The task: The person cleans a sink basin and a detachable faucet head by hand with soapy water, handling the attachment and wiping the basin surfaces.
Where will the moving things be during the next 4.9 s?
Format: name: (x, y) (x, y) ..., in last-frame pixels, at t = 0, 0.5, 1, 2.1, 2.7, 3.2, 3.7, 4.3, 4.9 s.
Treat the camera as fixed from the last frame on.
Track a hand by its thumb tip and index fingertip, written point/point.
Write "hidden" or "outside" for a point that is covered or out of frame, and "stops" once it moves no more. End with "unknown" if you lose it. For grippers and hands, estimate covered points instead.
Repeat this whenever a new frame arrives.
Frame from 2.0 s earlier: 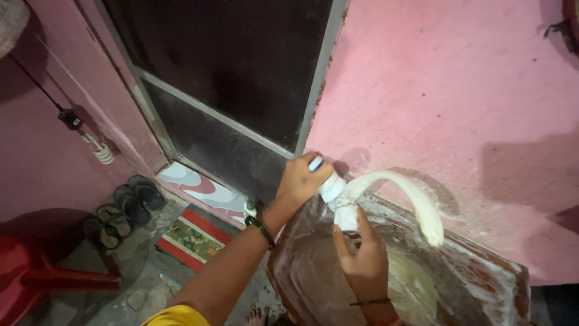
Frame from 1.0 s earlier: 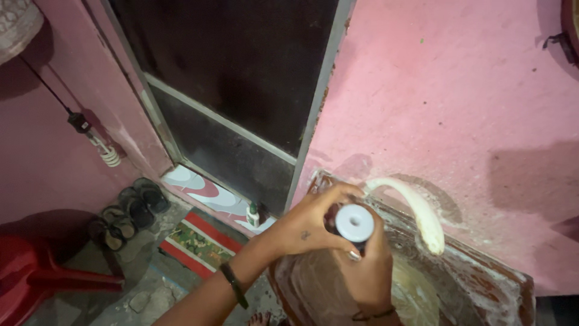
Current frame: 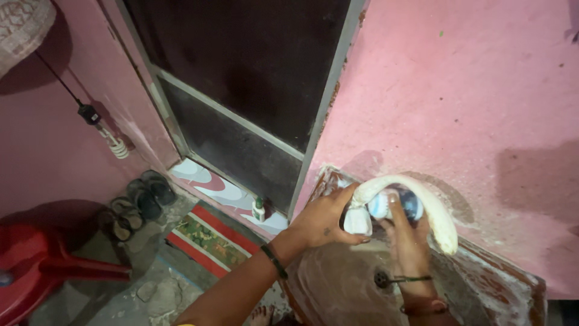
white and dark blue scrub brush: (397, 206) (424, 191) (450, 173) (474, 195) (472, 188) (420, 172) (397, 176) (461, 173) (409, 241)
right hand: (394, 199)/(398, 188) (420, 195)/(451, 176) (437, 185)/(470, 143) (458, 229)/(501, 178) (460, 234)/(463, 166) (415, 206)/(384, 155) (403, 207)/(363, 168) (448, 192)/(465, 135) (440, 235)/(418, 213)

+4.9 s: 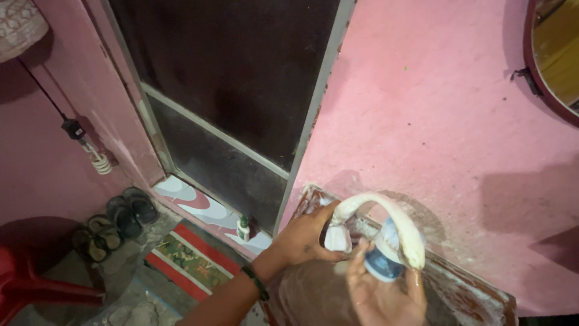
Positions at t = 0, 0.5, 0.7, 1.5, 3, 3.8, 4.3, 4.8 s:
white and dark blue scrub brush: (387, 256) (382, 244) (376, 228) (383, 240) (363, 225) (365, 228) (377, 221) (372, 228)
right hand: (415, 250)/(395, 229) (401, 243)/(364, 232) (398, 233)/(365, 222) (401, 241)/(370, 224) (342, 224)/(374, 216) (343, 228)/(373, 210) (362, 222)/(386, 210) (356, 228)/(374, 215)

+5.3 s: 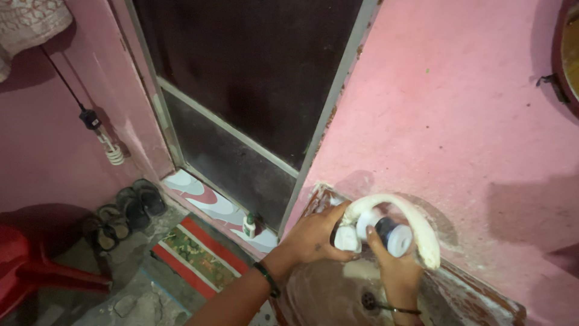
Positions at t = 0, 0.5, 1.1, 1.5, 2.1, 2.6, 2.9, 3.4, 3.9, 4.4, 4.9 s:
white and dark blue scrub brush: (385, 230) (385, 232) (388, 225) (384, 228) (396, 211) (471, 225) (471, 239) (459, 248) (481, 252) (483, 294) (468, 302)
right hand: (379, 227)/(394, 215) (375, 231)/(391, 220) (375, 230)/(391, 214) (372, 231)/(387, 213) (402, 210)/(401, 197) (475, 214)/(468, 202) (457, 250)/(480, 213) (435, 267)/(457, 229) (462, 254)/(491, 219) (457, 274)/(488, 241) (460, 273)/(492, 244)

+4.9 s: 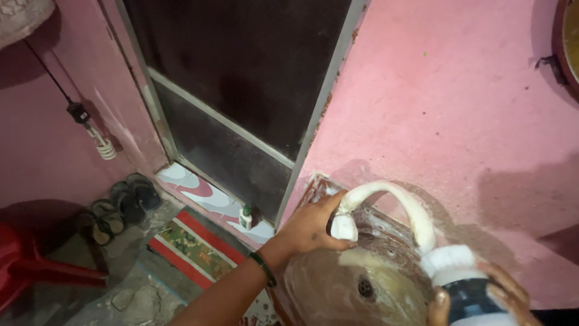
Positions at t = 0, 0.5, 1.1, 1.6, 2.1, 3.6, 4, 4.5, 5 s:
white and dark blue scrub brush: (466, 290) (439, 293) (478, 281) (463, 266) (421, 253) (401, 262) (490, 283) (391, 278) (396, 275)
right hand: (458, 261)/(489, 232) (455, 269)/(487, 244) (466, 271)/(495, 253) (482, 274)/(486, 251) (444, 251)/(417, 235) (402, 256)/(388, 248) (475, 259)/(509, 226) (388, 299)/(369, 269) (390, 294)/(372, 272)

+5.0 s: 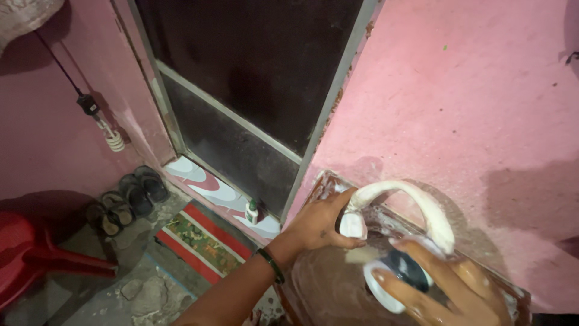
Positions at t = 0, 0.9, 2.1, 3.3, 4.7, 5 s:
white and dark blue scrub brush: (405, 271) (397, 258) (451, 289) (463, 186) (422, 158) (452, 182)
right hand: (399, 289)/(381, 267) (392, 272)/(377, 259) (426, 270)/(434, 247) (462, 193)/(487, 160) (422, 161)/(421, 133) (445, 183)/(443, 151)

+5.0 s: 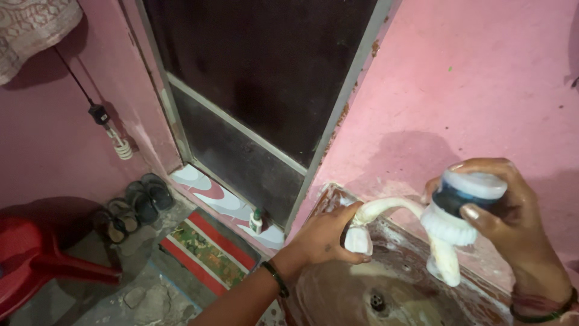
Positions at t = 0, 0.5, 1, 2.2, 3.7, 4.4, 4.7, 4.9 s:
white and dark blue scrub brush: (461, 205) (481, 224) (459, 217) (439, 225) (383, 233) (366, 271) (354, 294) (364, 278)
right hand: (454, 205)/(452, 173) (500, 224)/(509, 201) (479, 231)/(484, 202) (463, 233)/(440, 214) (377, 242)/(392, 216) (355, 269)/(376, 259) (342, 307)/(350, 289) (355, 281)/(372, 268)

